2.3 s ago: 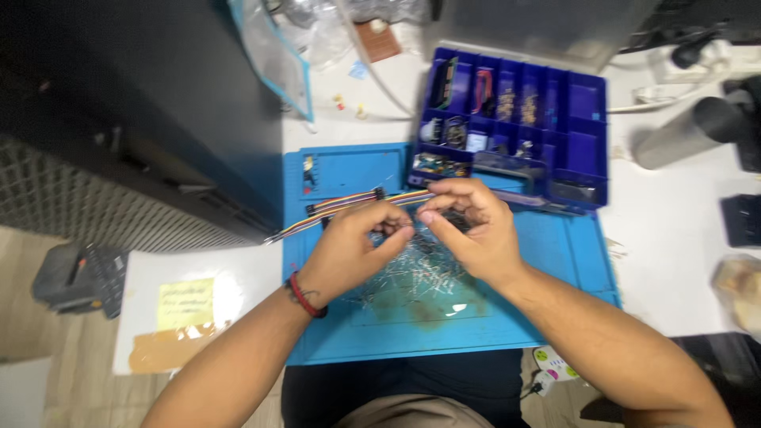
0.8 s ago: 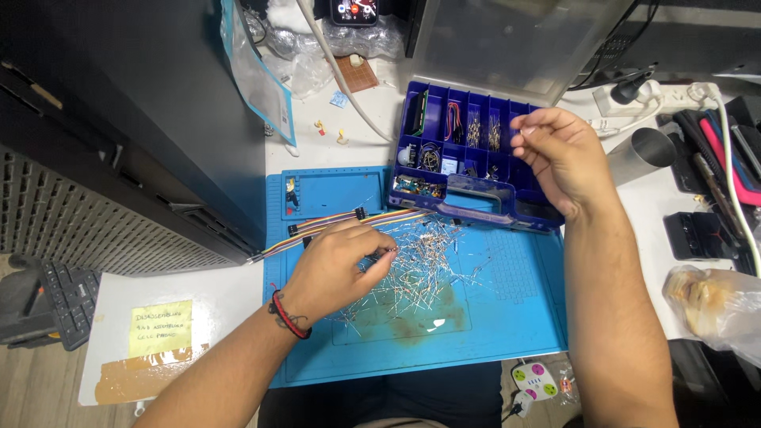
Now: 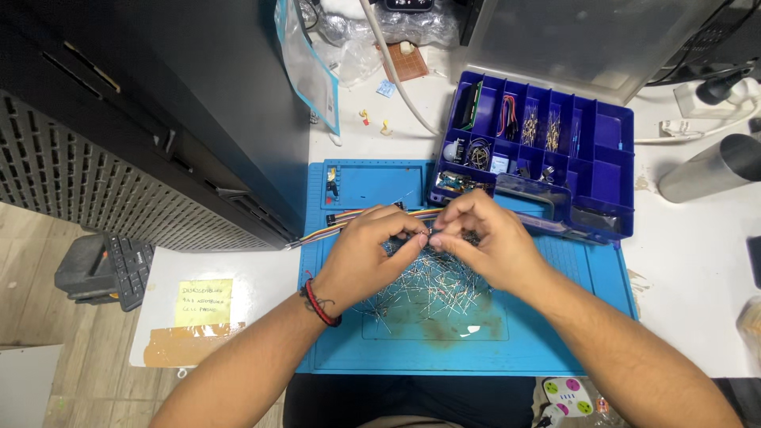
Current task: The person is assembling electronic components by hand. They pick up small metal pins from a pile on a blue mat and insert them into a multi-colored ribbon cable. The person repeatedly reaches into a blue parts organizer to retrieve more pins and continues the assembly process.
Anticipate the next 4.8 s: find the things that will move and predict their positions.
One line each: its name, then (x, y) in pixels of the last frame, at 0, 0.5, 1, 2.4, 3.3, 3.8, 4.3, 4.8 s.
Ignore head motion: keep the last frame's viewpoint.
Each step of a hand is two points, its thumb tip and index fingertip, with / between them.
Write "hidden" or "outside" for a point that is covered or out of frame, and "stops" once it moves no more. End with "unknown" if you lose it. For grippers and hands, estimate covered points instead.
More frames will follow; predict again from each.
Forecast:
small resistor: (429, 235) (428, 233) (430, 232) (424, 229) (427, 230) (432, 226) (429, 229) (417, 225)
left hand: (419, 238)/(426, 235) (420, 241)/(427, 236) (430, 249)/(434, 225) (417, 230)/(430, 220) (426, 236)/(429, 219) (419, 226)/(424, 219) (419, 230)/(413, 205) (418, 232)/(417, 208)
right hand: (435, 241)/(445, 218) (439, 234)/(434, 198) (444, 232)/(436, 205) (433, 230)/(429, 227) (436, 226)/(430, 226) (447, 221)/(444, 221) (438, 233)/(437, 235) (435, 227)/(428, 225)

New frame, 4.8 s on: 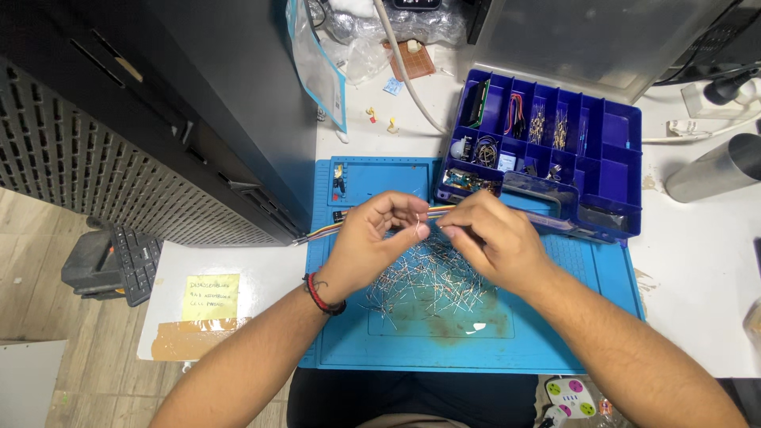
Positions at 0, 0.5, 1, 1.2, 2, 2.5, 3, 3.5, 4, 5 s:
small resistor: (426, 221) (434, 228) (437, 220) (435, 224) (438, 224) (434, 228) (436, 233) (437, 229) stops
left hand: (427, 229)/(426, 205) (430, 229)/(436, 212) (427, 224)/(438, 209) (432, 225)/(447, 212) (433, 230)/(441, 219) (425, 227)/(437, 220) (426, 230)/(440, 223) (424, 228)/(438, 218) (423, 226)/(437, 217) (419, 222)/(416, 214)
right hand: (444, 223)/(437, 221) (440, 226)/(437, 227) (446, 222)/(449, 218) (438, 225)/(443, 222) (445, 220)/(443, 218) (444, 225)/(446, 223) (441, 227)/(442, 228) (445, 224)/(443, 230) (446, 230)/(444, 218) (454, 225)/(463, 230)

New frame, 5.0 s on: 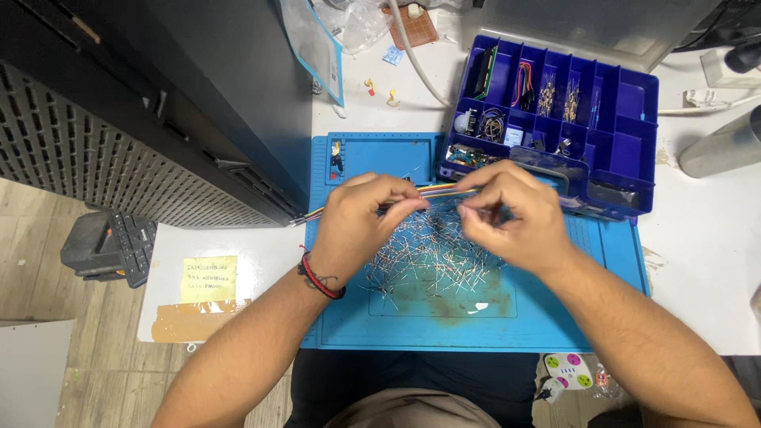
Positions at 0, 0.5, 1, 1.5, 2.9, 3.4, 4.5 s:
left hand: (421, 201)/(418, 192) (429, 210)/(434, 211) (429, 217)/(428, 218) (428, 209)/(430, 205) (431, 214)/(441, 208) (414, 191)/(421, 183) (427, 214)/(437, 208)
right hand: (458, 204)/(467, 209) (445, 212)/(445, 204) (439, 215)/(437, 215) (443, 211)/(447, 210) (437, 215)/(439, 207) (444, 223)/(442, 214) (447, 208)/(443, 206)

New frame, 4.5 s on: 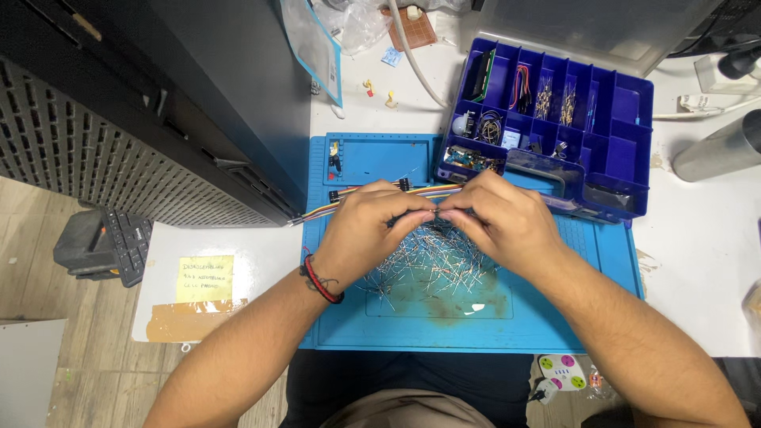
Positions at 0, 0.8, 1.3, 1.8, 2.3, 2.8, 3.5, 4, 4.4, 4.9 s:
small resistor: (436, 212) (436, 208) (437, 229) (436, 220) (436, 212) (435, 211) (436, 209) (439, 216) (442, 225) (439, 212)
left hand: (425, 214)/(435, 208) (427, 207)/(436, 202) (434, 228)/(444, 221) (414, 200)/(425, 186) (428, 209)/(440, 202) (427, 209)/(436, 204) (424, 209)/(432, 206) (432, 214)/(441, 210) (438, 229)/(447, 225) (431, 215)/(444, 209)
right hand: (445, 208)/(441, 207) (449, 202)/(450, 204) (436, 225)/(457, 218) (441, 234)/(448, 234) (446, 220)/(449, 217) (444, 213)/(444, 207) (447, 206)/(443, 204) (444, 215)/(448, 214) (444, 228)/(452, 227) (447, 212)/(445, 203)

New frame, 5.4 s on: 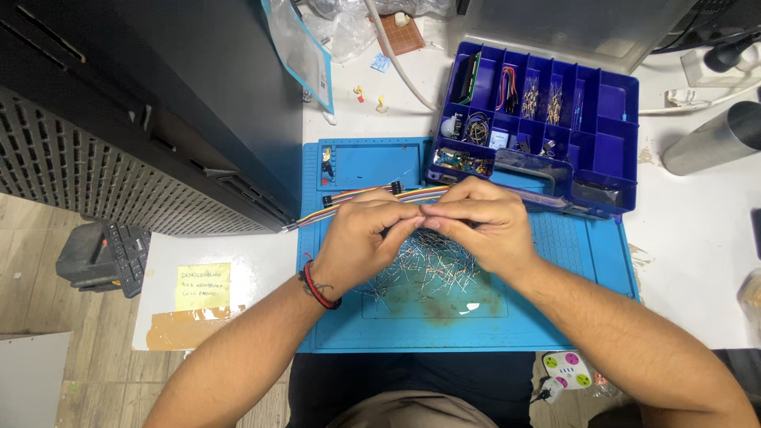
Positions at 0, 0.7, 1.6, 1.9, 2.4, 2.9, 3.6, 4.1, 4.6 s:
short multicolored jumper cable: hidden hidden (388, 207) (388, 207) (391, 216) (421, 191) (413, 204) (432, 225) (428, 222)
left hand: (418, 217)/(428, 215) (422, 216)/(419, 200) (379, 191)/(389, 190) (374, 188)/(383, 179) (408, 212)/(413, 198) (402, 202)/(406, 192) (401, 198)/(415, 183) (428, 234)/(435, 178) (424, 233)/(428, 175)
right hand: (424, 220)/(426, 209) (548, 86)/(555, 71) (442, 210)/(447, 210) (415, 230)/(419, 201) (425, 224)/(426, 219) (458, 195)/(457, 185) (425, 226)/(428, 214) (429, 222)/(429, 210) (425, 226)/(420, 212)

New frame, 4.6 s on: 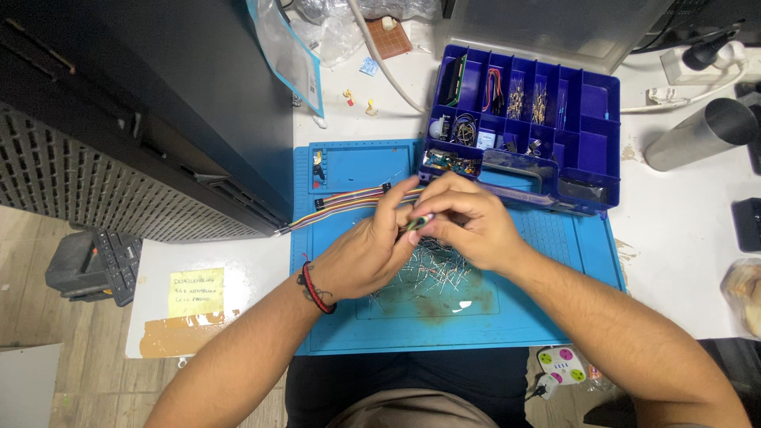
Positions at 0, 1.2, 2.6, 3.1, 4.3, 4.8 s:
long rainbow ribbon cable: (363, 202) (381, 201) (429, 196) (428, 214) (405, 228) (489, 141)
short multicolored jumper cable: (419, 222) hidden (494, 85) stops
left hand: (416, 233)/(418, 176) (356, 209)/(359, 206) (413, 223)/(421, 189) (398, 216)/(403, 220) (417, 244)/(408, 170) (406, 222)/(395, 169)
right hand: (416, 226)/(411, 213) (442, 133)/(459, 143) (451, 211)/(450, 192) (440, 220)/(443, 215) (401, 240)/(394, 212) (490, 131)/(486, 125)

